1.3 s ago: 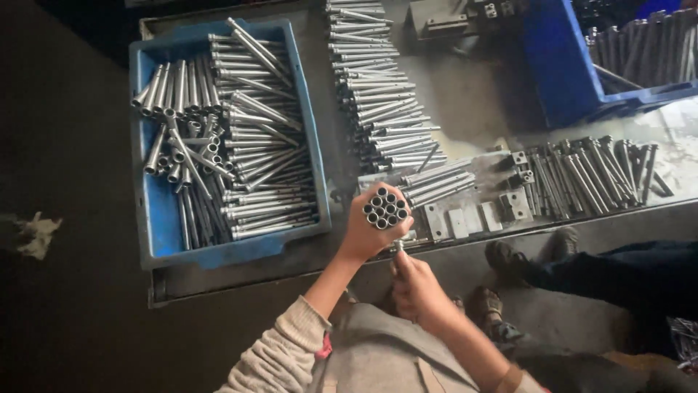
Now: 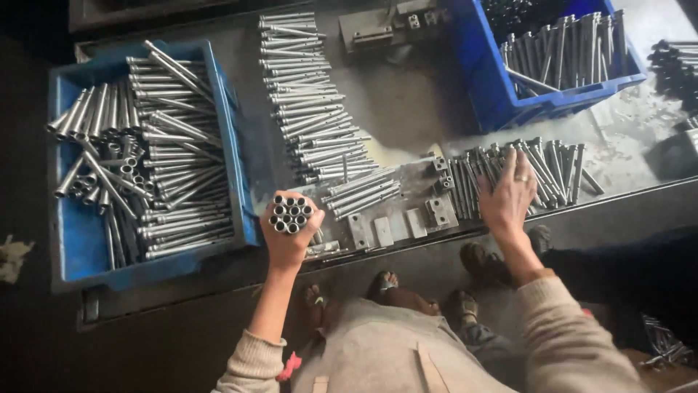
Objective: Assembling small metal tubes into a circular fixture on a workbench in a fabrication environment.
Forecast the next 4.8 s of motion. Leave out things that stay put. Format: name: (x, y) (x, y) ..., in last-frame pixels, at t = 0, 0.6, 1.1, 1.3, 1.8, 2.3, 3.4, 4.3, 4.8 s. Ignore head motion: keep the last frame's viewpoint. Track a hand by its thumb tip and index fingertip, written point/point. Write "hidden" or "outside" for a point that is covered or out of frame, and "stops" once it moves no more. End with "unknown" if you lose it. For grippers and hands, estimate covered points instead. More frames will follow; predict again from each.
bundle of metal tubes: (290, 214) (272, 222) (284, 219) (284, 214) (295, 219) (291, 210) (286, 208) (286, 214) (280, 217)
flanged metal tube: hidden (331, 247) (317, 272) (306, 296) hidden hidden hidden hidden hidden
left hand: (323, 211)/(308, 206) (302, 221)/(292, 216) (312, 226)/(303, 216) (311, 226)/(304, 217) (323, 220)/(317, 213) (318, 214)/(314, 205) (310, 213)/(308, 215) (318, 211)/(312, 213) (313, 213)/(307, 215)
right hand: (479, 178)/(504, 154) (329, 253)/(323, 274) (317, 263)/(315, 289) (310, 298)/(304, 298) (368, 235)/(369, 233) (478, 173)/(501, 145) (324, 298)/(325, 283) (490, 181)/(510, 157) (489, 211)/(491, 198)

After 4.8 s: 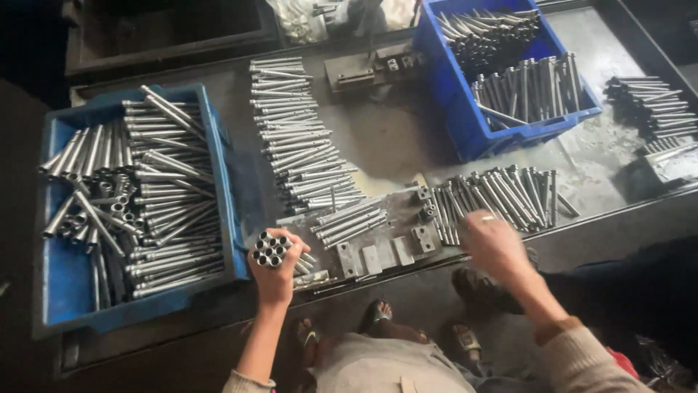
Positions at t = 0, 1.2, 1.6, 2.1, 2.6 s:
bundle of metal tubes: (272, 249) (275, 250) (277, 246) (286, 248) (277, 248)
flanged metal tube: hidden (320, 292) (310, 300) (365, 290) (397, 309)
right hand: (475, 237)/(475, 224) (319, 297)/(311, 316) (308, 297)/(307, 321) (368, 289)/(350, 287) (402, 285)/(379, 280)

